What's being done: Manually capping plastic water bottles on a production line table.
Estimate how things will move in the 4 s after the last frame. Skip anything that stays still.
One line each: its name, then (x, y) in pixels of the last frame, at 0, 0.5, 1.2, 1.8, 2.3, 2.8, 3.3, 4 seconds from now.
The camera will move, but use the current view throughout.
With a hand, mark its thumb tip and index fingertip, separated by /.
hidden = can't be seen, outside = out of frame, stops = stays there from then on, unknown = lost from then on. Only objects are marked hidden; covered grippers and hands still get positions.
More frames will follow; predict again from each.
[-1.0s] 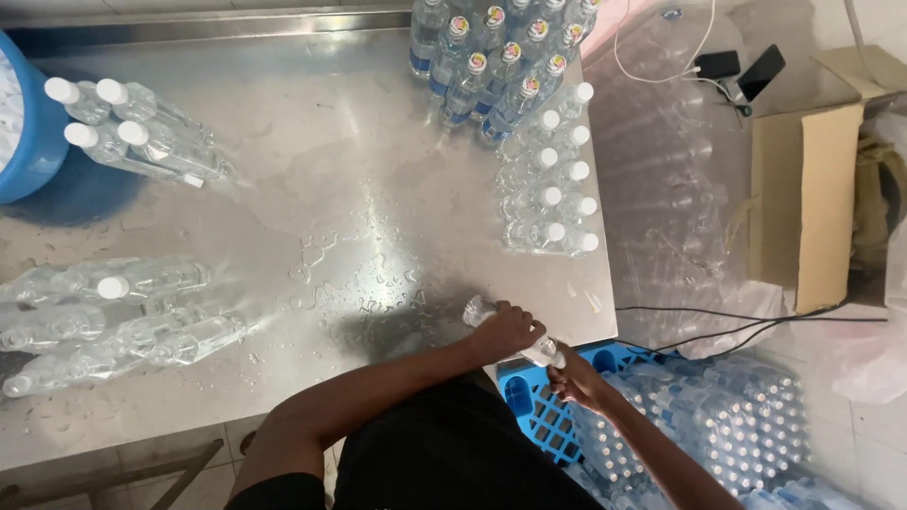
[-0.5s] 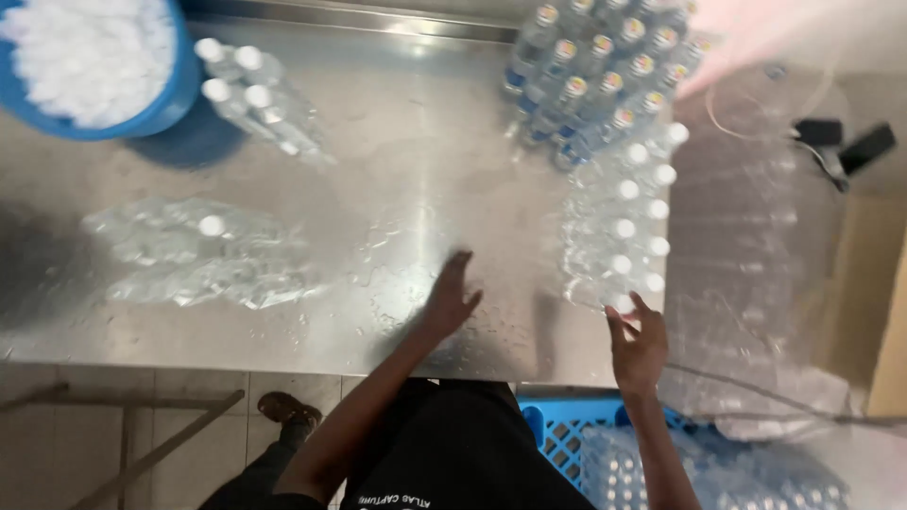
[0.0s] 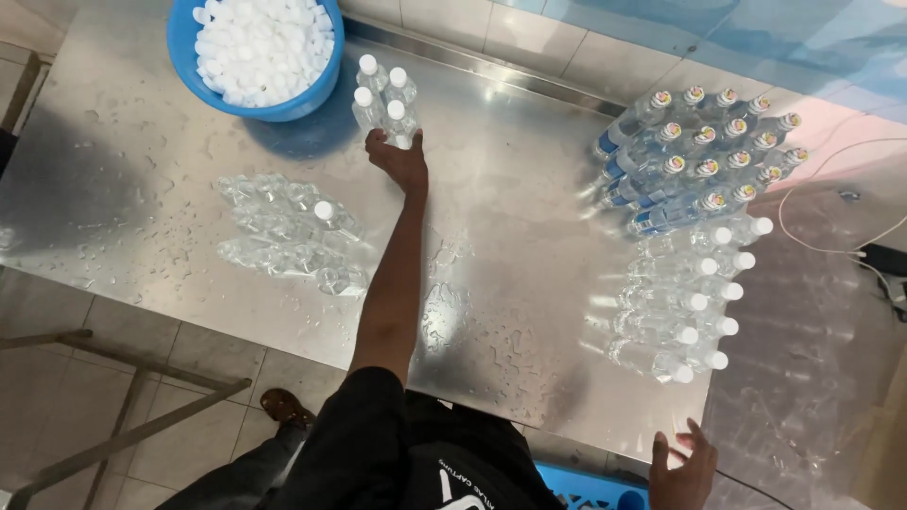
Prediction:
clear water bottle with white cap: (401, 126) (431, 244) (456, 333) (476, 355) (519, 385) (513, 443) (593, 443) (642, 392)
left hand: (419, 132)/(376, 127) (442, 250)/(419, 227) (459, 317)/(476, 317) (489, 369)/(502, 344) (514, 407)/(518, 381) (539, 452)/(528, 470) (613, 443)/(624, 447) (400, 160)/(370, 153)
right hand: (661, 434)/(693, 420) (590, 414)/(603, 394) (542, 396)/(546, 380) (534, 347)/(534, 315) (567, 371)/(575, 405) (584, 470)/(583, 463) (625, 471)/(611, 493) (663, 403)/(678, 399)

